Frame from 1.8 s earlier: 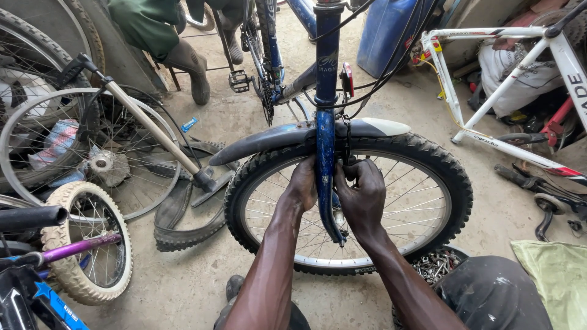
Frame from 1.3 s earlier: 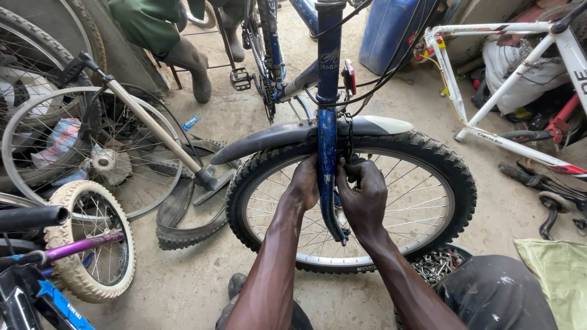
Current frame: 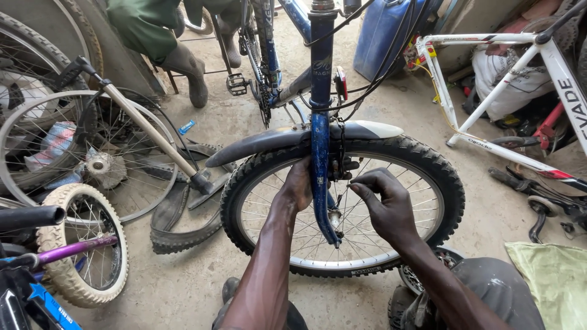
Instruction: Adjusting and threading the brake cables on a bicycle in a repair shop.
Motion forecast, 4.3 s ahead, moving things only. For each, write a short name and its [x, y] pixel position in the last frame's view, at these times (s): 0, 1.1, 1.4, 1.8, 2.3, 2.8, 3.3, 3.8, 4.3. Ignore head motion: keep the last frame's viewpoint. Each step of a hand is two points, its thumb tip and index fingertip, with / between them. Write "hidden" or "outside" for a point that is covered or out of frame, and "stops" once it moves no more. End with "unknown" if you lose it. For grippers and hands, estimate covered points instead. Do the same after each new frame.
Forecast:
small metal hex key: [343, 195] [338, 196] [337, 185] [336, 172] [335, 172] [334, 171] [335, 169] hidden hidden
left hand: [322, 148]/[335, 154] [317, 156]/[326, 162] [319, 156]/[327, 162] [322, 156]/[332, 161] [317, 156]/[328, 161] [316, 154]/[328, 160] [318, 154]/[330, 160] [319, 157]/[329, 164] [318, 156]/[329, 166]
right hand: [354, 185]/[353, 179] [337, 183]/[339, 182] [334, 183]/[337, 179] [335, 179]/[342, 183] [330, 185]/[340, 186] [336, 181]/[339, 180] [338, 183]/[339, 182] [332, 176]/[338, 181] [331, 170]/[341, 176]

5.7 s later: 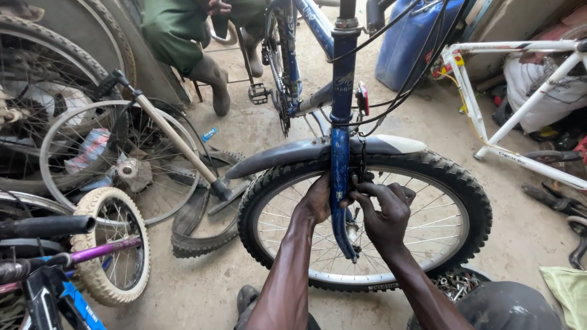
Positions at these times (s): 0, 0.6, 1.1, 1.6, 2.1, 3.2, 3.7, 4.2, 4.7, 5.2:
blue bicycle: [340, 131] [340, 131] [333, 129] [335, 128] [343, 135] [337, 117] [331, 98] [354, 125] [361, 128] [360, 122]
small metal hex key: hidden hidden hidden hidden [427, 237] outside hidden hidden hidden hidden
left hand: [336, 164]/[349, 174] [333, 164]/[347, 174] [327, 163]/[346, 173] [320, 175]/[336, 180] [287, 167]/[311, 174] [298, 156]/[303, 145] [195, 22]/outside outside [196, 36]/outside outside
right hand: [349, 189]/[355, 183] [346, 191]/[351, 183] [358, 195]/[363, 185] [421, 184]/[444, 163] [400, 260]/[408, 234] outside outside outside outside outside

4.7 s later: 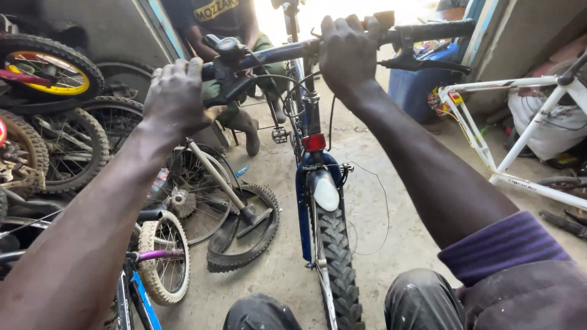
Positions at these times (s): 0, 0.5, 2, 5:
blue bicycle: [316, 160] [318, 158] [294, 158] [330, 157]
left hand: [222, 115]/[197, 66] [218, 78]/[197, 66] [196, 128]/[189, 80] outside/[50, 309]
right hand: [324, 38]/[325, 34] [318, 40]/[324, 41] [337, 36]/[337, 52] unknown

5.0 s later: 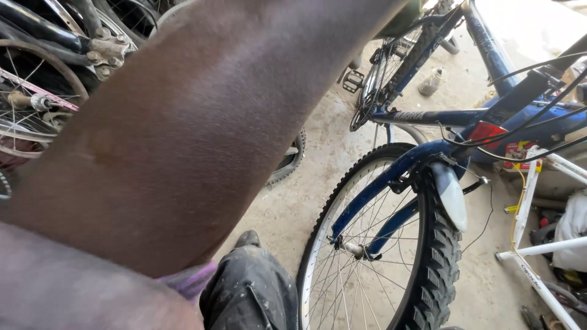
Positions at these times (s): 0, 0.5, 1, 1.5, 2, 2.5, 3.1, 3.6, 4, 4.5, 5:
blue bicycle: [454, 147] [458, 157] [466, 143] [512, 135] [514, 134] [511, 137] [507, 137] [511, 139] [518, 137] [521, 134] [518, 129]
small metal hex key: hidden hidden hidden [471, 289] [444, 290] [442, 291] [446, 292] [443, 290] [444, 289] [457, 296] [457, 299]
left hand: [71, 135]/[82, 111] [255, 31]/[275, 3] outside outside outside outside outside outside outside outside outside

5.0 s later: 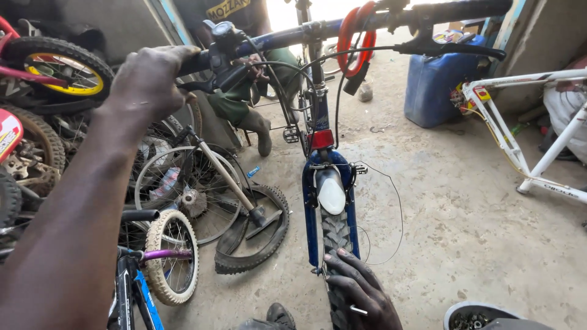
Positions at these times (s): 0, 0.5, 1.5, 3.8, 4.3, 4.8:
small metal hex key: [359, 310] [358, 315] [487, 231] hidden hidden hidden
thin steel brake cable: [401, 209] [416, 212] [450, 219] [370, 263] [315, 220] [365, 185]
left hand: [181, 100]/[198, 52] [327, 258]/[323, 249] [324, 318]/[296, 247] [325, 251]/[336, 239] [316, 229]/[328, 228] [325, 208]/[339, 202]
right hand: [335, 295]/[325, 284] [333, 299]/[322, 284] [468, 233]/[451, 232] unknown

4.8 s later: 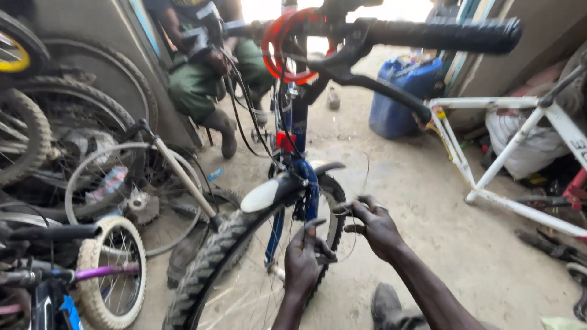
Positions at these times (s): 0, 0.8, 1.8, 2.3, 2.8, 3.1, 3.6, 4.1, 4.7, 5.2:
small metal hex key: hidden [379, 241] [383, 276] hidden hidden hidden hidden hidden [402, 284] outside
thin steel brake cable: [353, 200] [364, 217] [328, 246] [336, 266] [330, 238] [330, 238] [324, 235] [328, 242] [348, 245] [337, 260]
left hand: [312, 226]/[325, 218] [336, 237]/[336, 241] [318, 227]/[320, 235] [336, 213]/[333, 201] [333, 257]/[341, 249] [333, 256]/[342, 258] [323, 223]/[328, 234] [322, 197]/[331, 214] [334, 206]/[335, 208] [332, 199]/[338, 199]
right hand: [362, 200]/[355, 197] [361, 251]/[363, 262] [374, 301]/[360, 285] unknown

